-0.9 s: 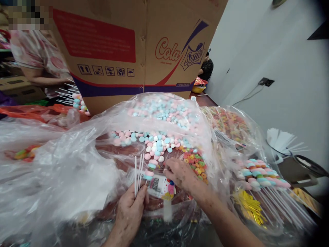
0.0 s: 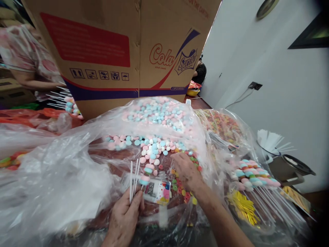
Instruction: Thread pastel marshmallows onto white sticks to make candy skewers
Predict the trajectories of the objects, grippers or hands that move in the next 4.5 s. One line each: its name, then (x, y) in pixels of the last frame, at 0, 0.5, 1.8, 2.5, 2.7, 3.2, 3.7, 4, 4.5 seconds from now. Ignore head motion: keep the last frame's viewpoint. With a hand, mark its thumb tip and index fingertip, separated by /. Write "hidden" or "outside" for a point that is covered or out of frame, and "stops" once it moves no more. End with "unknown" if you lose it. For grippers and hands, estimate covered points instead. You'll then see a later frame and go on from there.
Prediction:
left hand: (143, 190)/(142, 203) (145, 190)/(143, 203) (144, 191)/(143, 206) (144, 191)/(143, 202) (142, 190)/(143, 197) (143, 189)/(143, 193) (142, 190)/(142, 200) stops
right hand: (178, 162)/(172, 161) (178, 159)/(171, 159) (178, 157)/(176, 160) (165, 164)/(162, 165) (162, 163)/(159, 166) (165, 162)/(162, 165) (167, 158)/(163, 156) (160, 160)/(157, 161) (156, 163)/(153, 161)

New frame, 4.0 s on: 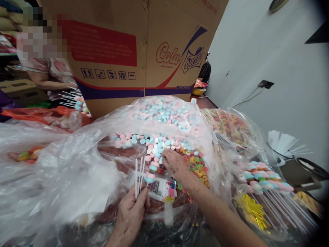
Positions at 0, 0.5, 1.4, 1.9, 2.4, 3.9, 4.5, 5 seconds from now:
bunch of white sticks: (139, 178) (139, 179) (140, 180) (146, 181) (148, 182) stops
left hand: (147, 187)/(147, 198) (148, 188)/(148, 197) (148, 188)/(148, 199) (150, 190)/(150, 204) (150, 191)/(152, 203) (151, 191)/(150, 207) stops
right hand: (165, 159)/(161, 160) (161, 162)/(157, 160) (180, 157)/(178, 160) (168, 162)/(166, 154) (164, 162)/(165, 157) (166, 162)/(160, 161) (167, 160)/(164, 159) (166, 160)/(163, 159)

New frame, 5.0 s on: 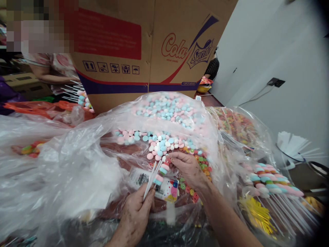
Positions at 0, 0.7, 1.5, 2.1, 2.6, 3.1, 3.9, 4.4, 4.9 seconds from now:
bunch of white sticks: (152, 180) (152, 179) (152, 179) (152, 180) (153, 180) (155, 181) (139, 175) (141, 176) (142, 175)
marshmallow and gummy skewer: (160, 176) (161, 177) (161, 177) (161, 177) (162, 178) (163, 180) (152, 174) stops
red gummy ring: (169, 160) (170, 160) (169, 160) (170, 160) (170, 166) (170, 171) (156, 162) stops
left hand: (153, 190)/(151, 206) (153, 190)/(151, 206) (153, 189)/(152, 205) (154, 189)/(152, 205) (153, 191)/(153, 205) (154, 192)/(150, 209) (149, 184)/(148, 197) (149, 185)/(147, 199) (150, 186)/(148, 200)
right hand: (170, 159)/(167, 158) (171, 160)/(170, 160) (170, 160)/(172, 160) (171, 161)/(172, 159) (171, 166)/(172, 165) (171, 172)/(172, 170) (173, 157)/(168, 155) (168, 159)/(163, 158) (165, 160)/(161, 159)

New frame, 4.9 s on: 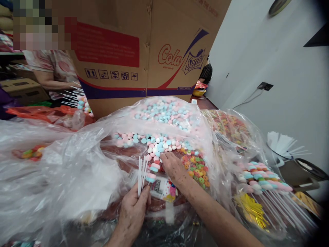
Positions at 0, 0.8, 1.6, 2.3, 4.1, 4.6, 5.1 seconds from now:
bunch of white sticks: (141, 176) (151, 176) (152, 177) (151, 177) hidden hidden (145, 177)
marshmallow and gummy skewer: (153, 174) (158, 177) (159, 177) (159, 175) (167, 170) (283, 166) hidden
red gummy ring: (156, 163) (163, 167) (164, 166) (163, 167) (170, 164) hidden hidden
pastel blue marshmallow: (161, 160) (168, 159) (168, 158) (165, 162) (171, 159) hidden hidden
right hand: (164, 162)/(159, 160) (168, 161)/(169, 155) (168, 157)/(170, 154) (166, 162)/(164, 162) (161, 174)/(163, 161) (286, 169)/(278, 164) (262, 163)/(256, 157)

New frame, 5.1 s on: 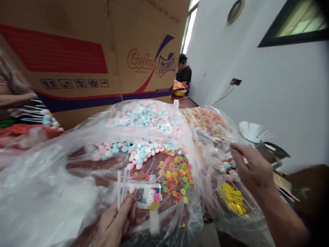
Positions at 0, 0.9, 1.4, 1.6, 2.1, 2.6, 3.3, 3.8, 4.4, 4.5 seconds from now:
blue and pink marshmallow: hidden hidden hidden hidden hidden hidden (155, 163) (152, 160) (148, 157) (147, 159)
left hand: (133, 197)/(134, 212) (129, 197)/(134, 202) (130, 196)/(131, 214) (131, 195)/(131, 211) (131, 195)/(131, 213) (129, 195)/(131, 213) (130, 194)/(133, 203) (130, 195)/(131, 210) (131, 197)/(135, 207) (132, 197)/(136, 206)
right hand: (232, 153)/(227, 147) (146, 177)/(141, 182) (168, 160)/(165, 163) (172, 154)/(170, 158) (164, 163)/(158, 160) (141, 164)/(134, 164) (155, 162)/(152, 163) (153, 162)/(146, 157) (147, 162)/(144, 157) (146, 161)/(145, 158)

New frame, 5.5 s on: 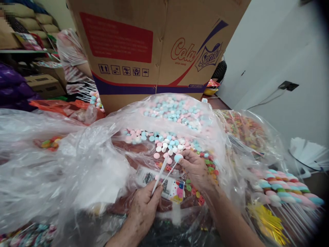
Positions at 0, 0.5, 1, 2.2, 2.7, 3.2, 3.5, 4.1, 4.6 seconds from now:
bunch of white sticks: (159, 177) (160, 176) (159, 175) (152, 174) (151, 174) (152, 174) (152, 173) (153, 175) (161, 177)
white skewer stick: (169, 174) (168, 176) (165, 177) (161, 177) (161, 177) (161, 177) (161, 177) (162, 178) (168, 176)
blue and pink marshmallow: (178, 158) (177, 160) (172, 162) (162, 173) (163, 172) (163, 172) (163, 172) (165, 173) (169, 176)
left hand: (162, 186)/(164, 195) (161, 186)/(164, 195) (160, 186)/(162, 195) (160, 185)/(160, 187) (160, 184)/(160, 186) (160, 185)/(160, 187) (159, 184)/(160, 188) (160, 185)/(161, 188) (162, 188)/(165, 194)
right hand: (179, 159)/(180, 157) (177, 164)/(177, 161) (175, 165)/(172, 162) (181, 162)/(178, 161) (176, 161)/(172, 161) (175, 158)/(172, 156) (181, 153)/(177, 155) (188, 161)/(184, 162) (182, 158)/(183, 159)

